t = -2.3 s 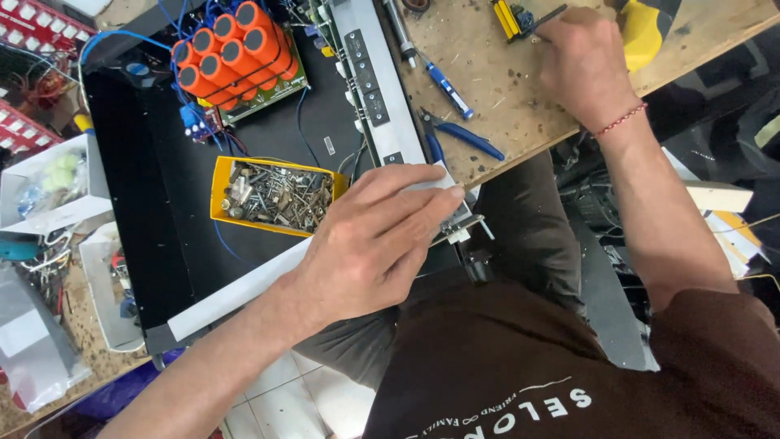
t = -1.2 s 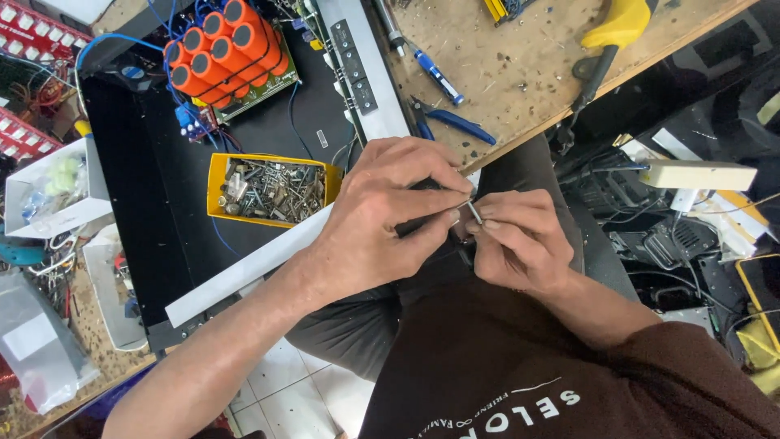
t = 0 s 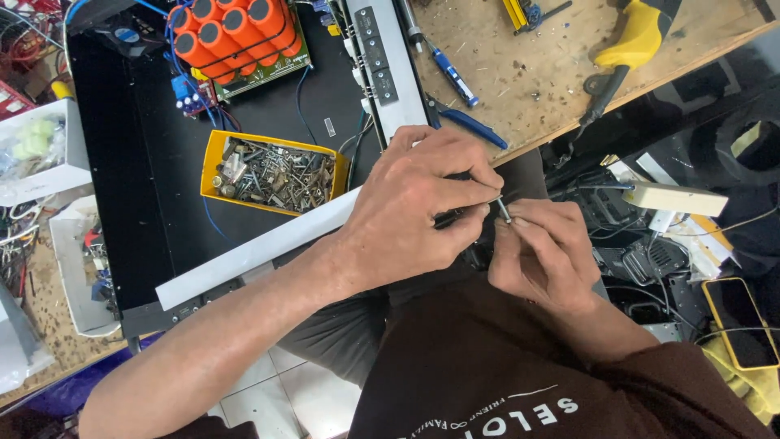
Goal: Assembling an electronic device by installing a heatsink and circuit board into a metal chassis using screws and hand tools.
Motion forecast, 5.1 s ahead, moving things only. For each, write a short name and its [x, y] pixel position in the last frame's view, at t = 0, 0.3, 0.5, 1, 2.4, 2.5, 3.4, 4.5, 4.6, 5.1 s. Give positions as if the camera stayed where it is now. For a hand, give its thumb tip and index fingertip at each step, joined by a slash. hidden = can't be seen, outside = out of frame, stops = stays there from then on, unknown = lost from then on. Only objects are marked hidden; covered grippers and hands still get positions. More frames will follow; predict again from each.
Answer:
aluminium heatsink bar with circuit board: [322, 219] [326, 218] [329, 219] [331, 218] [332, 214] [331, 216] [332, 215] [331, 207] [331, 209] [352, 184]
small metal nut: [508, 221] [509, 221] [511, 218] [511, 221] [510, 222] [512, 221] [513, 223] [500, 161] [500, 153] [500, 140]
left hand: [483, 195]/[495, 205] [483, 195]/[497, 205] [483, 195]/[496, 206] [487, 195]/[500, 206] [485, 195]/[495, 209] [485, 195]/[494, 208] [486, 196]/[498, 207] [469, 146]/[484, 162] [467, 139]/[484, 152] [480, 132]/[513, 115]
right hand: [501, 217]/[517, 221] [501, 219]/[520, 219] [506, 218]/[519, 216] [501, 221]/[518, 221] [508, 217]/[520, 223] [510, 215]/[521, 222] [505, 219]/[520, 221] [495, 159]/[508, 160] [492, 152]/[507, 150] [502, 140]/[515, 138]

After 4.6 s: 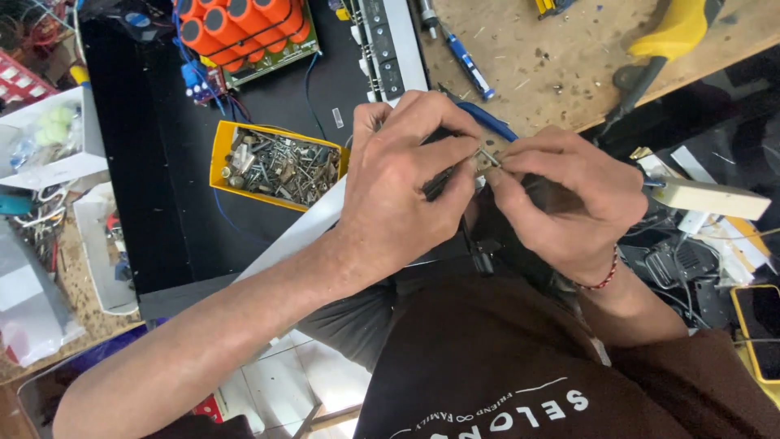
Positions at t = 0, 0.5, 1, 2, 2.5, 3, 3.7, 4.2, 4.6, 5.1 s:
aluminium heatsink bar with circuit board: [317, 223] [337, 200] [344, 208] [335, 214] [341, 204] [339, 206] [331, 215] [339, 214] stops
small metal nut: [500, 166] [501, 151] [501, 152] [495, 146] [497, 148] [493, 147] hidden hidden hidden hidden
left hand: [462, 153]/[480, 167] [478, 144]/[513, 130] [477, 134]/[501, 152] [460, 123]/[479, 156] [466, 126]/[486, 158] [471, 123]/[482, 158] [473, 127]/[479, 160] [468, 126]/[476, 159] [467, 131]/[475, 163] [461, 136]/[475, 165]
right hand: [491, 164]/[507, 164] [504, 151]/[516, 150] [495, 152]/[508, 149] [502, 146]/[505, 142] [496, 146]/[508, 142] [498, 140]/[503, 139] [504, 143]/[495, 164] [504, 153]/[508, 140] [523, 135]/[512, 174] [541, 131]/[506, 171]

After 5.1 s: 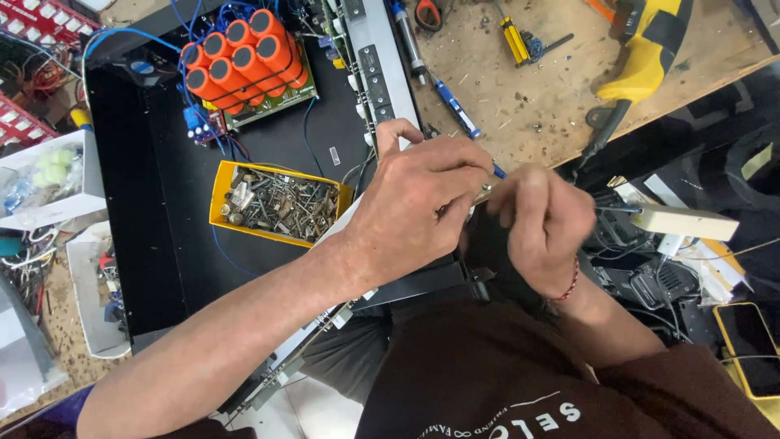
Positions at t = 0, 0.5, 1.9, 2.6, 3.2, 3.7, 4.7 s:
aluminium heatsink bar with circuit board: [347, 256] [351, 256] [333, 271] [333, 276] [334, 266] [332, 267] [341, 269]
left hand: [458, 179]/[472, 206] [463, 180]/[478, 203] [458, 198]/[480, 200] [455, 202]/[481, 201] [458, 200]/[484, 197] stops
right hand: [528, 174]/[498, 209] [512, 205]/[505, 188] [485, 193]/[487, 188] [510, 194]/[495, 214] [488, 193]/[499, 190] [495, 189]/[498, 201] [504, 203]/[500, 185]

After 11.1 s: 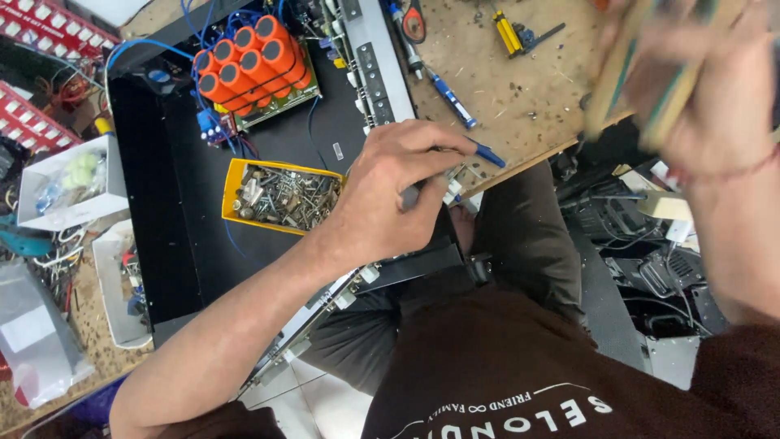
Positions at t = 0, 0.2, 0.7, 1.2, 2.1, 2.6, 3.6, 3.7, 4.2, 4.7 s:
aluminium heatsink bar with circuit board: [335, 271] [334, 271] [336, 266] [346, 257] [339, 261] [342, 264] [338, 264] [335, 262] [351, 250] [351, 250]
blue precision screwdriver: [452, 99] [452, 99] [452, 99] [452, 99] [452, 99] [452, 99] [452, 99] [452, 99] [452, 99] [470, 114]
pliers with yellow and teal handles: hidden [623, 132] [567, 219] [564, 217] [562, 235] [562, 225] [545, 251] [549, 252] [564, 218] [554, 227]
left hand: [437, 171]/[473, 167] [448, 201]/[473, 172] [437, 193]/[465, 178] [439, 196]/[464, 184] [435, 198]/[467, 183] [444, 196]/[473, 177] [446, 196]/[474, 178] [448, 190]/[478, 174] [468, 87]/[480, 64] [469, 95]/[476, 104]

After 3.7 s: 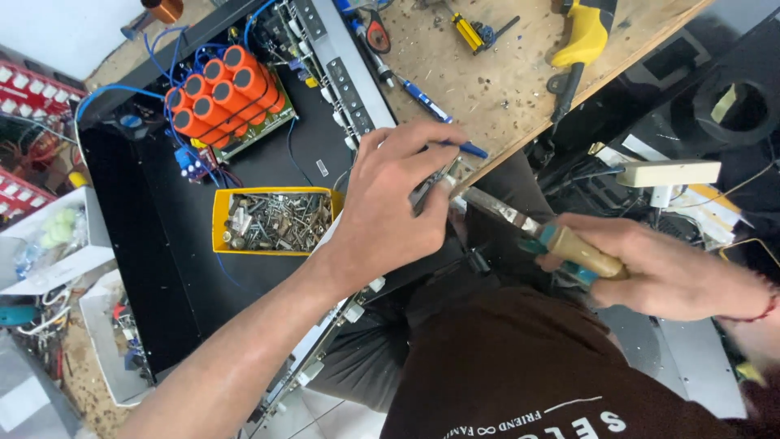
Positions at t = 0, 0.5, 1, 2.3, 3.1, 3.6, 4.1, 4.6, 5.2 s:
aluminium heatsink bar with circuit board: [335, 278] [350, 265] stops
blue precision screwdriver: [428, 102] [428, 102] [445, 117] [391, 99] [390, 107] [388, 105] [399, 118] [404, 117] [409, 122]
pliers with yellow and teal handles: [545, 234] [552, 202] [543, 212] [543, 169] [544, 178] [547, 180] [575, 230] [573, 246] [563, 227]
left hand: [439, 183]/[465, 164] [442, 82]/[450, 60] [441, 98]/[449, 106] [365, 65]/[360, 33] [366, 74]/[357, 41] [368, 66]/[363, 56] [381, 73]/[370, 52] [396, 76]/[384, 64] [399, 82]/[379, 58]
right hand: [590, 294]/[545, 269] [575, 249]/[550, 222] [568, 252]/[543, 236] [524, 205]/[538, 211] [526, 213]/[520, 201] [526, 211]/[521, 200] [568, 261]/[563, 228] [612, 290]/[590, 287] [632, 276]/[582, 273]

